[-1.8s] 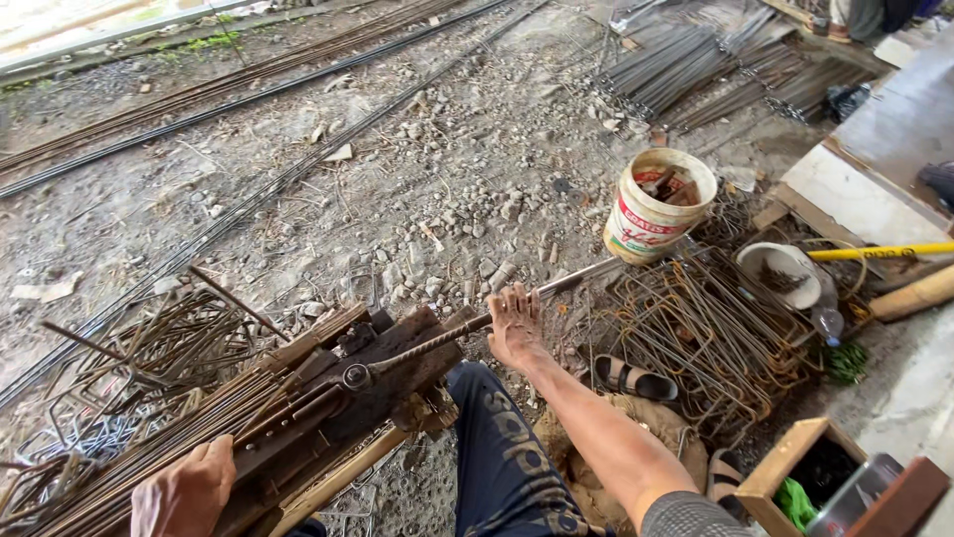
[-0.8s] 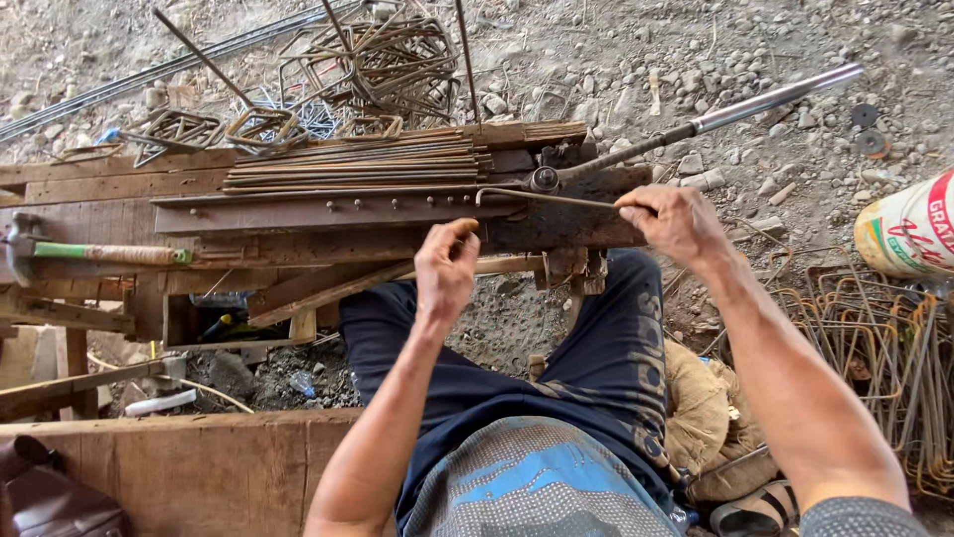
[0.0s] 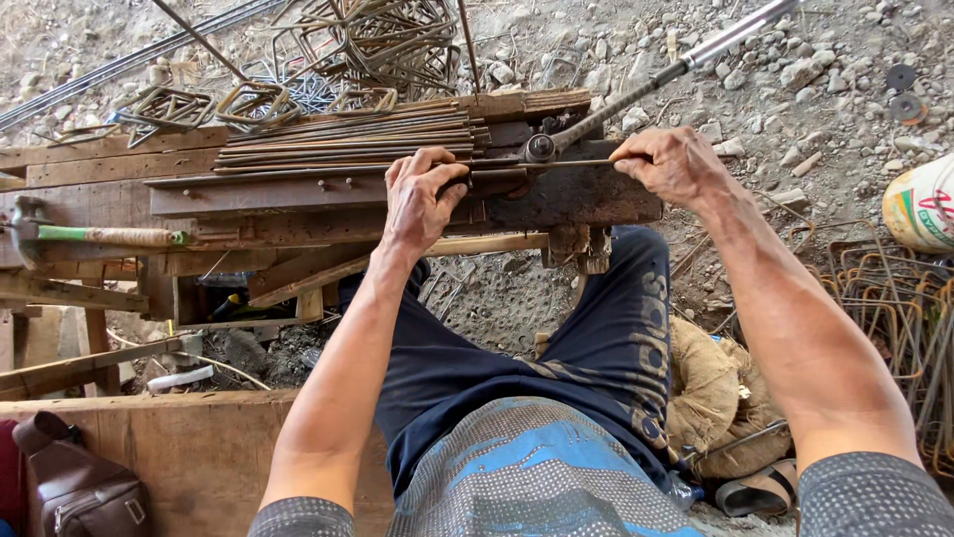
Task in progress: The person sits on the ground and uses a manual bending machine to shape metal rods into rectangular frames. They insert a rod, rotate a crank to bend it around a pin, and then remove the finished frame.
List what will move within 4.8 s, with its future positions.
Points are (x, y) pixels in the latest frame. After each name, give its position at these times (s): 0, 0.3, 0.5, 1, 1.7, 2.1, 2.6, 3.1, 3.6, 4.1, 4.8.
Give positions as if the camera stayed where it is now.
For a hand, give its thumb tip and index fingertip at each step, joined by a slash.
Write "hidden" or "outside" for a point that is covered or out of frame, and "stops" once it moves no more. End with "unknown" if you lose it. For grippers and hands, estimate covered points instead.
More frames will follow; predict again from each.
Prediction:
long metal bending lever: (680, 67) (680, 67) (680, 67) (648, 45) (716, 109) (728, 251) (728, 268) (735, 232) (733, 233) (735, 239) (730, 242)
thin steel rod: (544, 164) (541, 166) (540, 164) (574, 150) (557, 181) (523, 248) (523, 248) (527, 238) (523, 236) (488, 219) (482, 240)
left hand: (466, 188)/(466, 172) (472, 196)/(471, 173) (471, 189)/(470, 172) (469, 181)/(468, 166) (465, 186)/(466, 169) (441, 238)/(435, 208) (500, 310)/(516, 302) (532, 299)/(536, 322) (546, 308)/(539, 318) (529, 336)/(524, 344) (531, 325)/(526, 333)
right hand: (618, 165)/(614, 169) (618, 171)/(616, 171) (616, 168)/(617, 171) (671, 80)/(661, 65) (698, 137)/(737, 137) (717, 241)/(740, 257) (709, 263)/(738, 277) (712, 242)/(737, 249) (721, 234)/(735, 245) (719, 240)/(738, 253) (680, 245)/(710, 210)

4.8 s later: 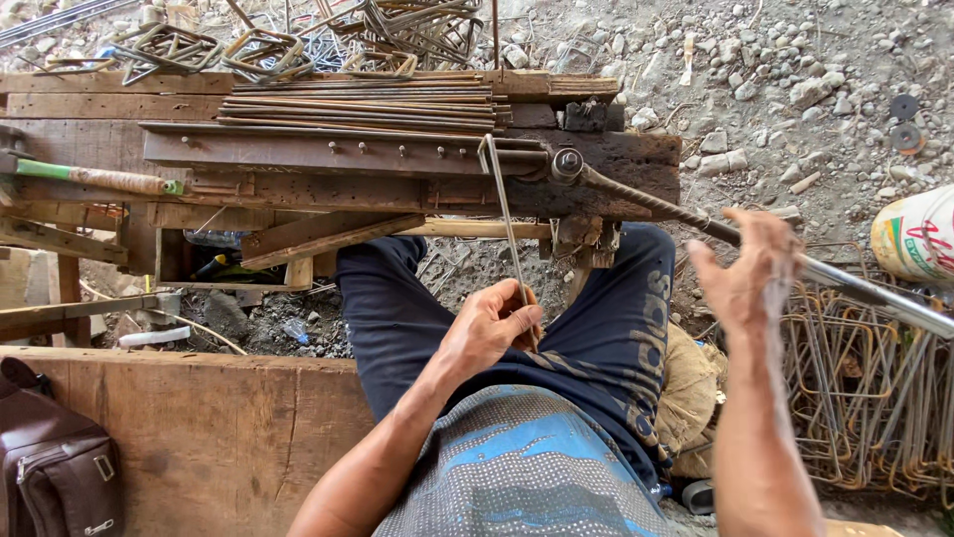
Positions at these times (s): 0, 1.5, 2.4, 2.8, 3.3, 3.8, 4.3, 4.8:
long metal bending lever: (750, 243) (705, 52) (717, 80) (750, 146) (732, 282) (747, 248) (752, 231) (752, 225)
thin steel rod: (505, 216) (538, 149) (554, 149) (545, 162) (540, 161) (525, 160) stops
left hand: (542, 308)/(535, 316) (490, 192)/(490, 157) (480, 198)/(475, 167) (482, 197)/(474, 163) (480, 194)/(483, 162) (504, 248)/(510, 243) (554, 275)/(537, 294) (526, 264)/(510, 244)
right hand: (695, 243)/(729, 211) (604, 147)/(611, 159) (710, 94)/(729, 97) (711, 151)/(764, 171) (712, 281)/(735, 300) (721, 250)/(752, 268) (730, 228)/(749, 243) (734, 219)/(752, 238)

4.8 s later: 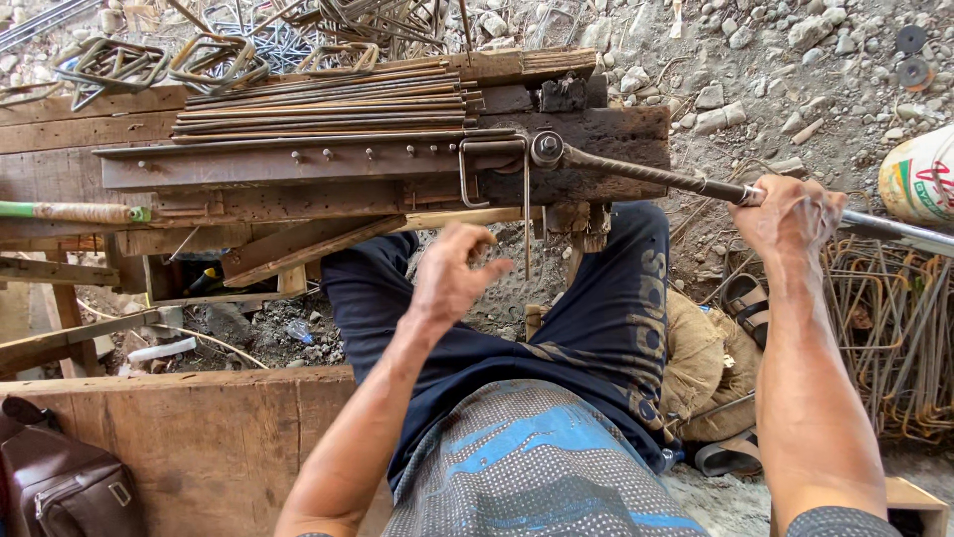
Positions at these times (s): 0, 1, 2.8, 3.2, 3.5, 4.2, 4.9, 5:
long metal bending lever: (750, 195) (748, 199) (695, 47) (690, 48) (702, 38) (744, 117) (740, 246) (737, 256)
thin steel rod: (504, 149) (504, 123) (493, 148) (490, 146) (493, 147) (490, 155) stops
left hand: (511, 264)/(494, 244) (500, 167)/(502, 145) (518, 206)/(528, 174) (516, 205)/(525, 174) (519, 206)/(525, 168) (517, 205)/(513, 213) stops
right hand: (731, 189)/(751, 208) (725, 189)/(750, 218) (689, 55)/(707, 56) (689, 54)/(706, 56) (686, 50)/(716, 41) (707, 125)/(762, 138) (718, 244)/(741, 254) (718, 255)/(736, 265)

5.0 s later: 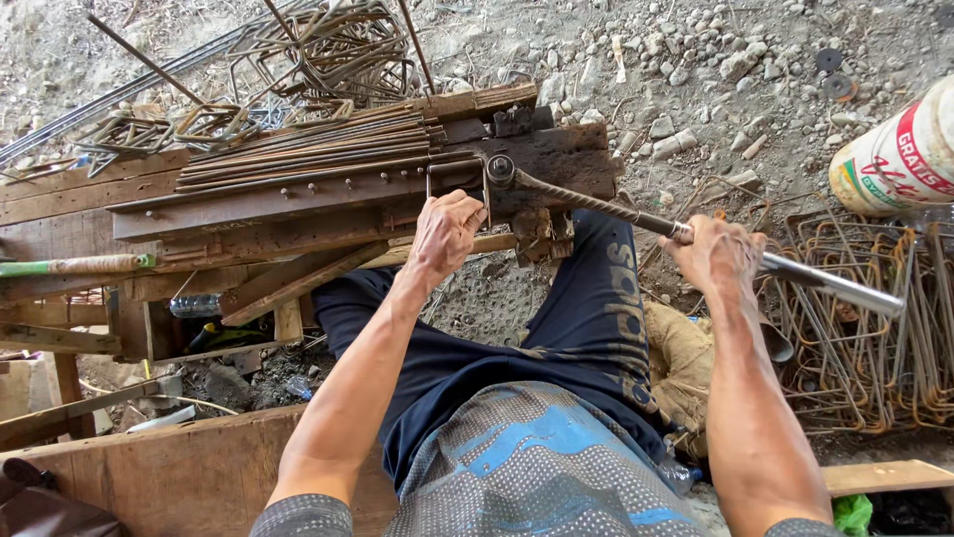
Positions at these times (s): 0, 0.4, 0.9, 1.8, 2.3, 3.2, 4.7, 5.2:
long metal bending lever: (683, 233) (683, 230) (688, 206) (690, 200) (690, 198) (656, 95) (626, 68) (680, 176)
left hand: (487, 212)/(485, 217) (493, 206)/(482, 219) (498, 220)/(471, 223) (444, 216)/(447, 163) (479, 200)/(477, 178) (489, 215)/(483, 178) (488, 213)/(484, 180) (487, 207)/(483, 176)
right hand: (669, 237)/(687, 244) (671, 240)/(686, 250) (667, 216)/(692, 219) (670, 198)/(694, 212) (675, 193)/(695, 211) (640, 101)/(669, 106) (626, 81)/(641, 78) (666, 183)/(693, 191)

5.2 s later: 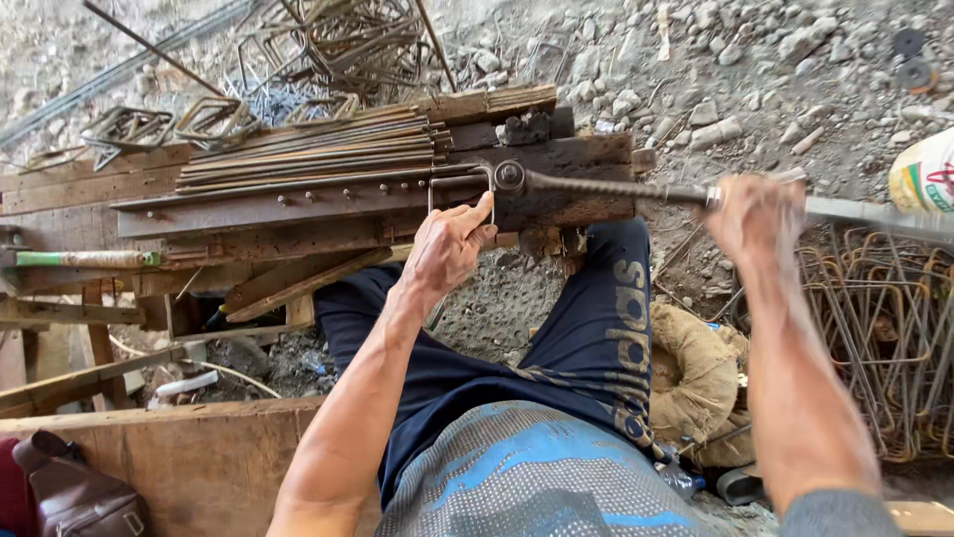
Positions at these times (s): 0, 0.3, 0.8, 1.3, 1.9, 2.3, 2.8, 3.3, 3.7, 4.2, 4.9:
long metal bending lever: (713, 197) (687, 306) (715, 204) (715, 241) (717, 244) (719, 242) (718, 242) (717, 220) (719, 159) (704, 110) (662, 55)
thin steel rod: (461, 194) (462, 195) (464, 171) (305, 122) (329, 117) stops
thin steel rod: hidden hidden hidden hidden hidden hidden hidden (324, 168) (380, 191) (383, 186) (383, 180)
left hand: (493, 228)/(491, 193) (498, 230)/(496, 198) (493, 177)/(487, 175) (324, 103)/(320, 101) (328, 135)/(305, 125) (307, 159)/(300, 153) (303, 165)/(301, 143) (321, 173)/(320, 168) (377, 193)/(377, 186) (378, 190)/(376, 183) (359, 184)/(381, 175)
right hand: (696, 204)/(726, 215) (673, 304)/(695, 327) (691, 215)/(729, 223) (687, 240)/(722, 265) (693, 242)/(717, 258) (699, 235)/(721, 262) (699, 235)/(715, 257) (696, 215)/(715, 245) (690, 164)/(719, 158) (693, 116)/(707, 111) (660, 67)/(655, 48)

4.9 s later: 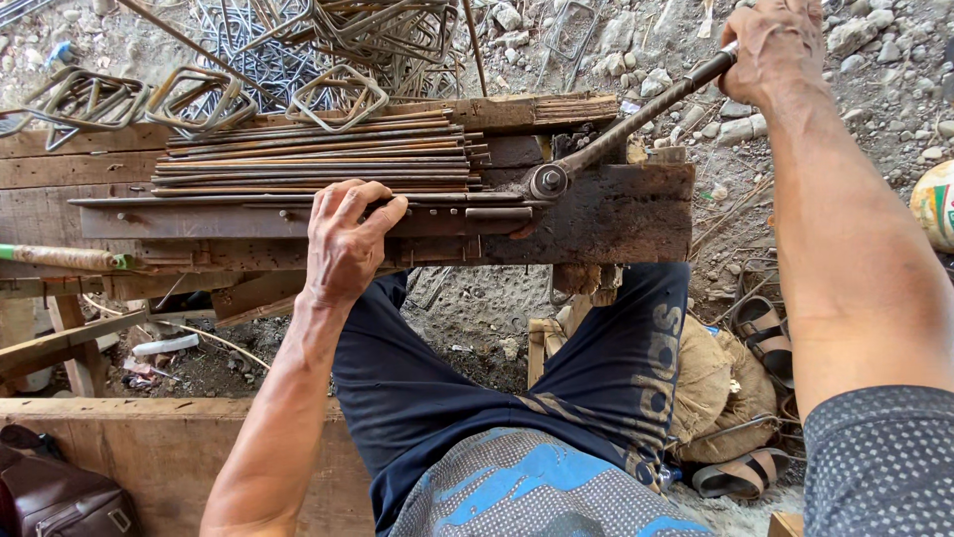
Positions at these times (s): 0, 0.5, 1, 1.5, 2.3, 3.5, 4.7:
long metal bending lever: (730, 55) (741, 70) (784, 186) (729, 377) (782, 204) (769, 130) (708, 92)
thin steel rod: (407, 204) (400, 201) (397, 202) (396, 199) (399, 209) (568, 224) (576, 218)
left hand: (378, 206)/(406, 200) (384, 204)/(395, 197) (386, 207)/(393, 192) (391, 208)/(393, 203) (382, 202)/(386, 215) (418, 269)/(428, 254) (466, 235)/(466, 213)
right hand: (727, 72)/(725, 48) (731, 81)/(760, 81) (742, 195)/(806, 208) (702, 381)/(729, 400) (739, 235)/(801, 184) (678, 263)/(660, 249) (687, 136)/(680, 78)

